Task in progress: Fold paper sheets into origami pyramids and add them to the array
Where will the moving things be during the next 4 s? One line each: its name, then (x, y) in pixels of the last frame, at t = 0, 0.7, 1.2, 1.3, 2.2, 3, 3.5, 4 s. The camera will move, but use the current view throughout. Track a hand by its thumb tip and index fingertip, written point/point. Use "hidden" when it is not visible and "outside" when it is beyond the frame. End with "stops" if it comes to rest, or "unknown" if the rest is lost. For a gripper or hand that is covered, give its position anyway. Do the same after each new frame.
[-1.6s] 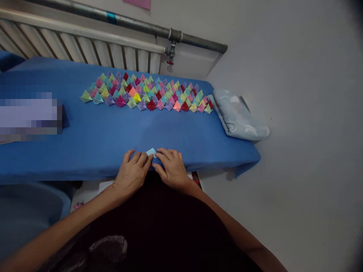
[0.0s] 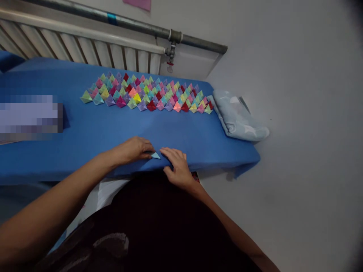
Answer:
light blue origami paper: (155, 156) (154, 151) (155, 152) (156, 152) (156, 144) (154, 149) (154, 151) (160, 151)
left hand: (150, 155)/(155, 154) (152, 152)/(154, 150) (156, 156)/(157, 152) (156, 157)/(157, 152) (152, 147)/(157, 142) (153, 149)/(152, 142) (155, 155)/(152, 144) (157, 156)/(152, 151)
right hand: (168, 167)/(158, 150) (155, 150)/(151, 149) (155, 152)/(154, 148) (156, 152)/(155, 147) (159, 147)/(155, 143) (161, 150)/(154, 147) (163, 146)/(158, 146) (163, 145)/(162, 151)

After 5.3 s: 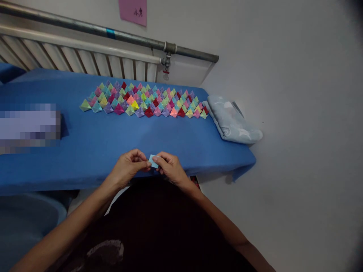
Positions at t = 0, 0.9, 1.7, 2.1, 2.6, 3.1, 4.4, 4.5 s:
left hand: (153, 163)/(146, 160) (155, 161)/(148, 158) (155, 159)/(151, 161) (149, 159)/(148, 162) (151, 161)/(156, 164) (153, 163)/(153, 164) (150, 157)/(148, 160) (150, 157)/(148, 160)
right hand: (153, 157)/(154, 164) (153, 161)/(158, 168) (158, 158)/(159, 154) (157, 159)/(154, 161) (160, 163)/(154, 162) (156, 164)/(155, 163) (156, 157)/(160, 162) (156, 157)/(160, 162)

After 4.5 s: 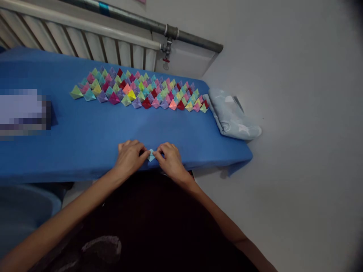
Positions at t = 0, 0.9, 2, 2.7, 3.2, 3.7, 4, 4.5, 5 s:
light blue origami paper: (151, 155) (151, 156) (149, 156) (148, 157) (148, 156) (149, 156) (150, 154) (150, 155) (153, 144)
left hand: (147, 151)/(144, 154) (144, 153)/(150, 152) (138, 160)/(147, 155) (138, 158)/(147, 156) (139, 157)/(146, 156) (139, 157)/(146, 156) (144, 153)/(147, 154) (145, 154)/(151, 151) (153, 149)/(148, 141)
right hand: (153, 151)/(157, 157) (153, 150)/(157, 156) (150, 152)/(150, 150) (148, 153)/(149, 150) (149, 153)/(150, 150) (153, 154)/(152, 151) (153, 154)/(153, 150) (158, 150)/(162, 149) (155, 147)/(157, 147)

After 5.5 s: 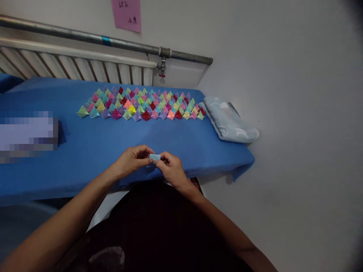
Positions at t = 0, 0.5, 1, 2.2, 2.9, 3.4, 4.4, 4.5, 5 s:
light blue origami paper: (155, 158) (154, 156) (153, 162) (153, 160) (155, 160) (153, 161) (149, 162) stops
left hand: (154, 160)/(153, 156) (150, 157)/(150, 162) (150, 166)/(152, 165) (150, 158)/(149, 163) (149, 160)/(153, 161) (144, 165)/(152, 162) (142, 166)/(150, 163) (141, 167)/(149, 164) (145, 170)/(148, 166)
right hand: (155, 159)/(157, 162) (156, 158)/(154, 161) (155, 165)/(153, 164) (155, 159)/(158, 162) (156, 160)/(159, 161) (158, 160)/(159, 161) (152, 160)/(151, 159) stops

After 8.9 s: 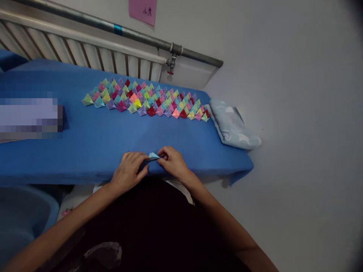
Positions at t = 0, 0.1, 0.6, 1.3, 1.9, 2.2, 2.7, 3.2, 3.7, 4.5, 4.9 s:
left hand: (147, 164)/(150, 159) (147, 164)/(149, 160) (150, 157)/(152, 155) (153, 159)/(153, 160) (152, 159)/(153, 160) (151, 157)/(151, 158) (152, 156)/(150, 151) (152, 157)/(149, 153) (147, 154)/(149, 149) (150, 156)/(150, 156) (148, 155)/(148, 157)
right hand: (160, 160)/(158, 157) (159, 160)/(159, 159) (158, 157)/(156, 156) (156, 160)/(153, 159) (157, 158)/(155, 160) (159, 157)/(157, 159) (161, 155)/(159, 158) (160, 157)/(157, 160) (157, 160)/(156, 163) (153, 155)/(151, 159) (153, 154)/(151, 158)

